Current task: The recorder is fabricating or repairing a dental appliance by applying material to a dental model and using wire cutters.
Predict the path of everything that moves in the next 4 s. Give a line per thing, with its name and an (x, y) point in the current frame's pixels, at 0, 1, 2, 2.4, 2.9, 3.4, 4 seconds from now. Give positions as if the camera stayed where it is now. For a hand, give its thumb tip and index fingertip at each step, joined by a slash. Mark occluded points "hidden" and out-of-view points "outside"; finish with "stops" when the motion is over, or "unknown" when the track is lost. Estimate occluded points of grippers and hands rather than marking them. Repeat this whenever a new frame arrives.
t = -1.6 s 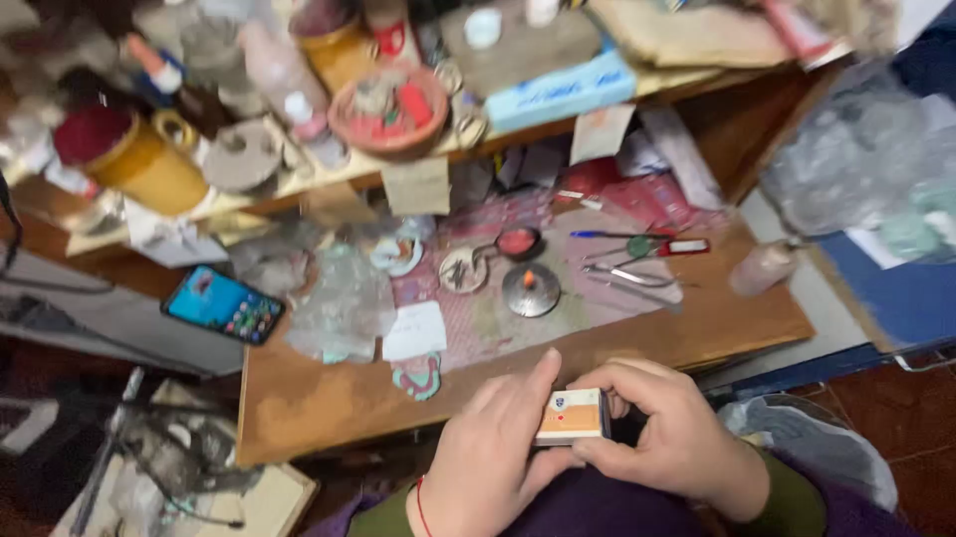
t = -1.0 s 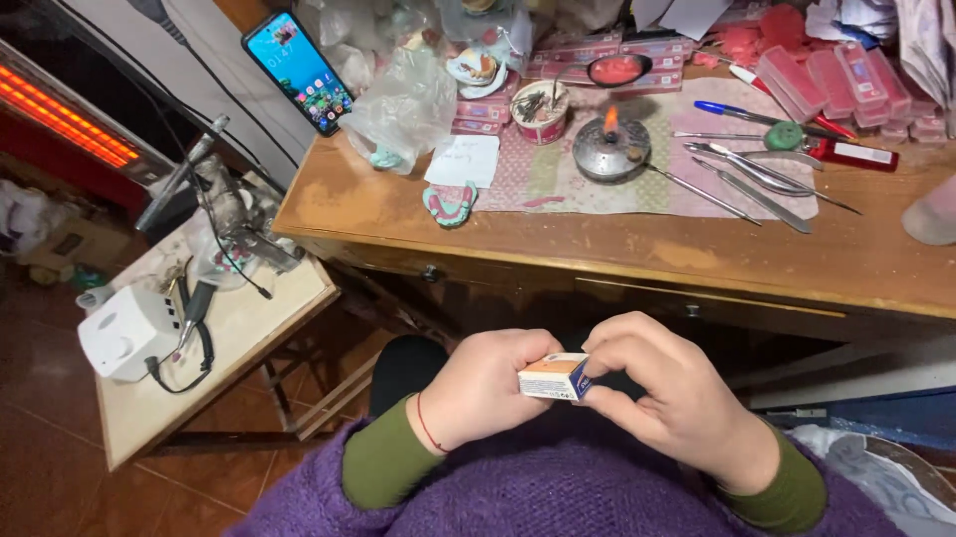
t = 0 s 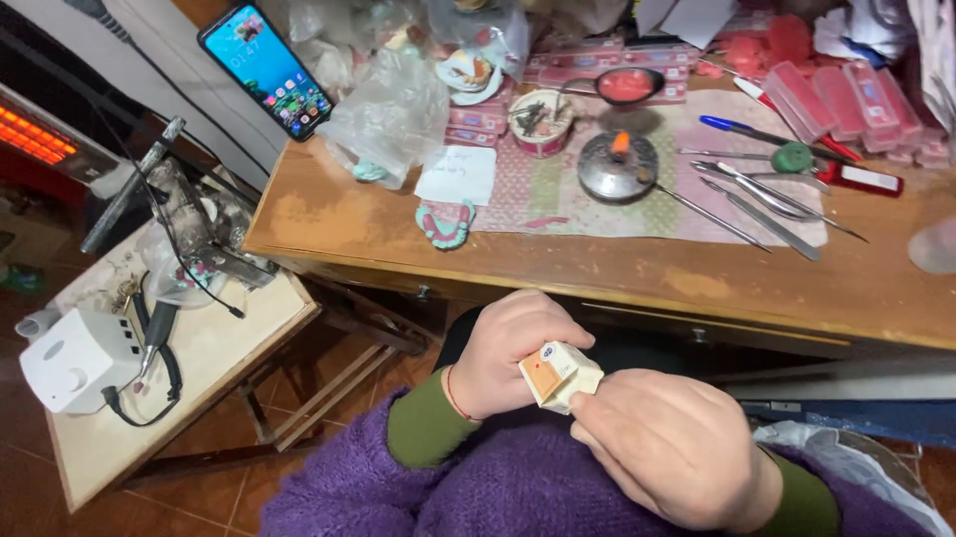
white and orange bandage box: (559, 374) (448, 238) (387, 247) (394, 256) (432, 274) (380, 240) (339, 221)
left hand: (587, 383)/(584, 347) (361, 251)/(360, 215) (359, 266)/(372, 209) (359, 256)/(365, 212) (376, 255)/(399, 225) (360, 256)/(352, 195) (386, 270)/(369, 244)
right hand: (575, 423)/(580, 398) (436, 256)/(416, 221) (422, 266)/(427, 258) (423, 262)/(427, 254) (420, 264)/(429, 248) (468, 241)/(463, 238) (472, 247)/(468, 244)

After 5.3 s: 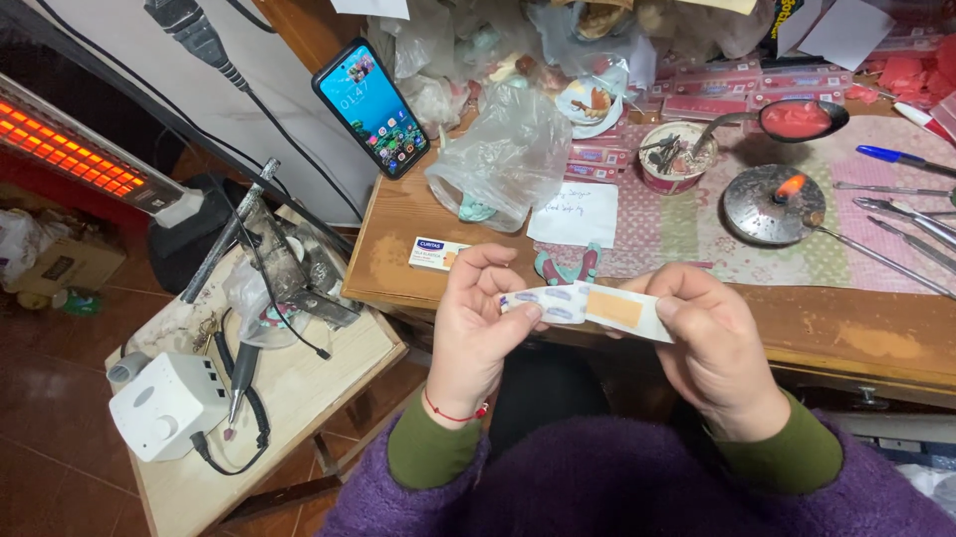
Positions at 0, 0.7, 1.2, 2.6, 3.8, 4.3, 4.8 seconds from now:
tan adhesive bandage: (612, 309) (593, 325) (557, 314) (716, 375) (635, 349) (630, 338) (668, 352)
white and blue bandage wrapper: (586, 307) (598, 322) (620, 335) hidden hidden hidden hidden
small white backing tab: hidden hidden hidden hidden (697, 324) (784, 289) (784, 289)
left hand: (537, 310)/(515, 254) (615, 367)/(569, 292) (540, 306)/(510, 254) (708, 380)/(695, 293) (613, 352)/(592, 280) (618, 336)/(600, 273) (662, 349)/(656, 299)
right hand: (661, 303)/(647, 311) (629, 335)/(638, 342) (659, 331)/(660, 340) outside (714, 329)/(716, 326) (837, 301)/(836, 279) (692, 357)/(683, 349)

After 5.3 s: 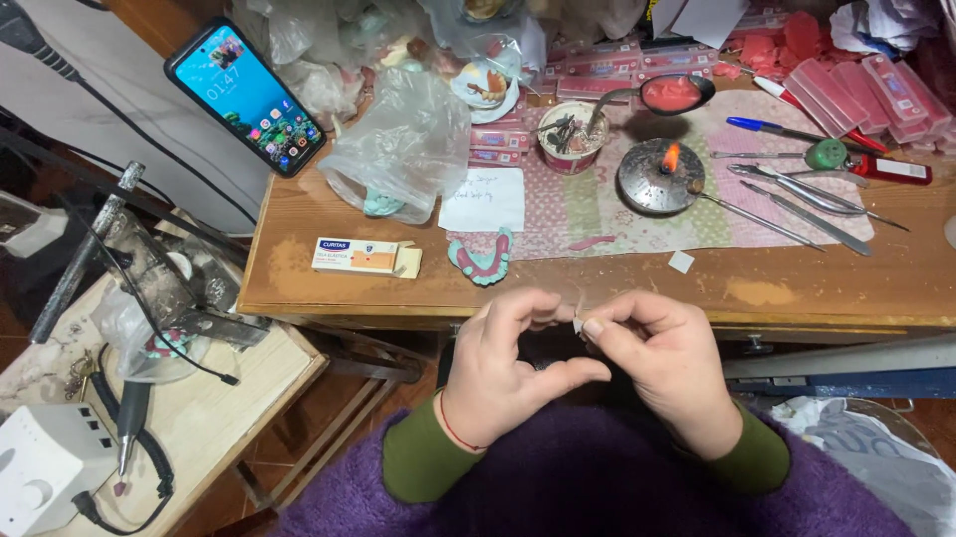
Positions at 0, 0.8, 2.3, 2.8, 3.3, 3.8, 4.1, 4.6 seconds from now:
tan adhesive bandage: (575, 318) (606, 324) (647, 312) (611, 316) (655, 312) (615, 325) (607, 328) (601, 323)
left hand: (597, 367)/(550, 300) (604, 331)/(589, 291) (636, 320)/(647, 311) (598, 318)/(560, 240) (436, 311)/(580, 266) (421, 336)/(581, 289) (425, 344)/(585, 290) (469, 372)/(607, 306)
right hand: (598, 325)/(591, 324) (624, 325)/(617, 328) (663, 306)/(658, 316) (626, 334)/(623, 306) (677, 311)/(671, 305) (631, 327)/(625, 324) (627, 329)/(621, 325) (617, 328)/(617, 323)

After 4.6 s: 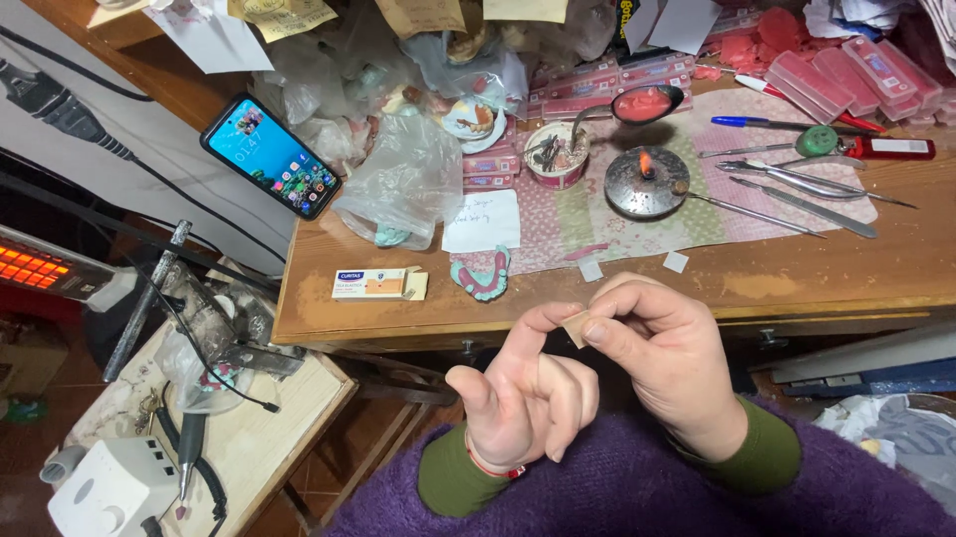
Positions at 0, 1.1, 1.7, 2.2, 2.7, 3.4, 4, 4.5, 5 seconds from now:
tan adhesive bandage: (577, 327) (562, 353) (579, 357) (601, 375) (611, 399) (595, 367) (585, 350) (584, 355) (586, 346)
left hand: (444, 379)/(573, 309) (541, 347)/(550, 342) (554, 361)/(561, 356) (589, 397)/(592, 390) (600, 404)/(606, 405) (595, 407)/(593, 393) (585, 389)/(592, 374) (586, 365)/(584, 353) (584, 353)/(588, 338)
right hand: (592, 330)/(592, 325) (581, 362)/(587, 316) (594, 353)/(588, 336) (614, 363)/(605, 343) (641, 387)/(612, 365) (621, 338)/(622, 381) (604, 356)/(601, 365) (599, 364)/(595, 347) (599, 358)/(583, 334)

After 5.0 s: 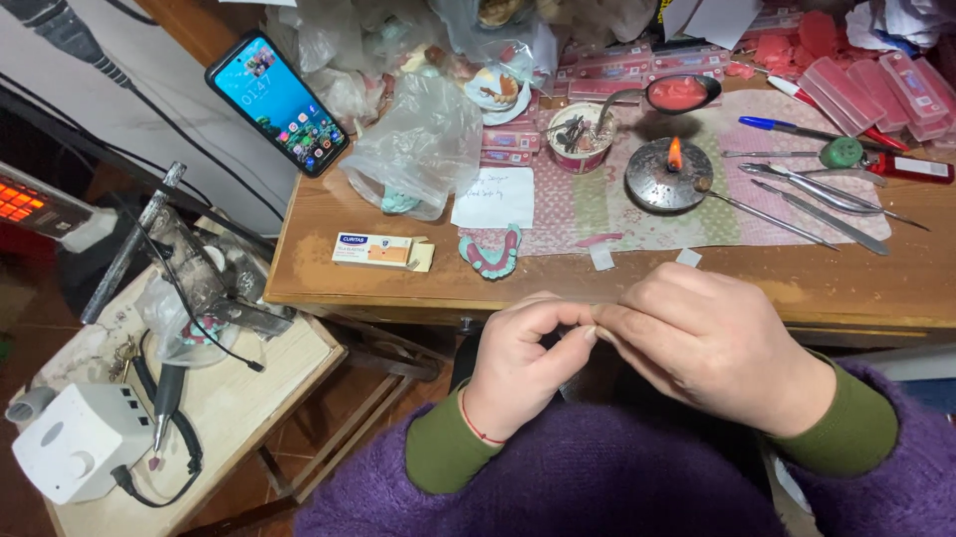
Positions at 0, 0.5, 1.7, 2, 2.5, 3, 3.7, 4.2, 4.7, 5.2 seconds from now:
white and orange bandage box: (379, 251) (379, 251) (379, 251) (379, 251) (379, 251) (379, 251) (379, 251) (379, 251) (379, 251) (389, 272)
tan adhesive bandage: (596, 327) hidden (559, 320) (565, 329) (591, 361) (563, 348) (581, 361) (575, 356) (441, 294) (346, 236)
left hand: (591, 334)/(596, 319) (587, 331)/(588, 315) (551, 321)/(559, 333) (552, 341)/(570, 339) (593, 382)/(589, 365) (564, 386)/(568, 358) (579, 378)/(586, 368) (584, 371)/(585, 365) (477, 350)/(449, 290) (383, 298)/(355, 232)
right hand: (609, 339)/(598, 313) (603, 337)/(598, 316) (629, 381)/(611, 357) (592, 370)/(600, 331) (606, 385)/(600, 360) (631, 339)/(613, 342) (598, 369)/(588, 346) (595, 369)/(587, 359) (675, 299)/(688, 267) (679, 337)/(664, 322)

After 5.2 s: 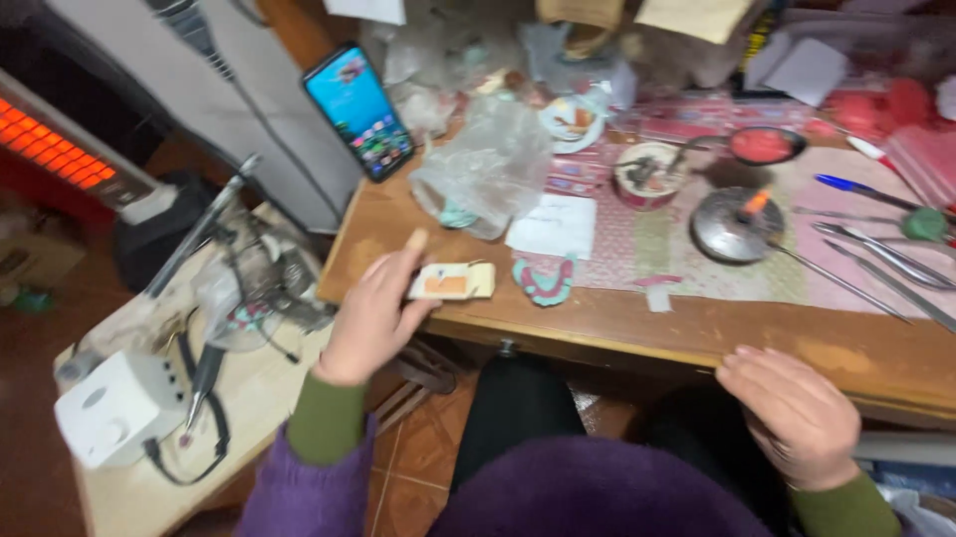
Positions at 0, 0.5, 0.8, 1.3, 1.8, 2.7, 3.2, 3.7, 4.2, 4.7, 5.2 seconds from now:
white and orange bandage box: (448, 282) (608, 357) (595, 345) (556, 355) (671, 385) outside hidden hidden hidden hidden hidden
tan adhesive bandage: (417, 242) (596, 326) (578, 319) (538, 331) (659, 355) (886, 518) (797, 447) (721, 385) (655, 332) (649, 320) (576, 277)
small white backing tab: (659, 298) (659, 298) (659, 298) (656, 330) hidden hidden hidden hidden hidden hidden hidden
left hand: (442, 306)/(427, 239) (593, 376)/(598, 322) (590, 372)/(578, 318) (555, 380)/(537, 328) (644, 400)/(663, 354) outside/(908, 522) (703, 452)/(678, 429) (588, 375)/(564, 362) (648, 371)/(663, 327) (648, 332)/(663, 309) (600, 301)/(603, 275)
right hand: (740, 385)/(727, 368) (659, 363)/(652, 341) (672, 346)/(668, 297) (664, 369)/(646, 346) (709, 410)/(723, 398) outside (875, 487)/(884, 462) (649, 356)/(661, 288) (678, 386)/(660, 355) (700, 345)/(691, 321) (731, 282)/(733, 275)

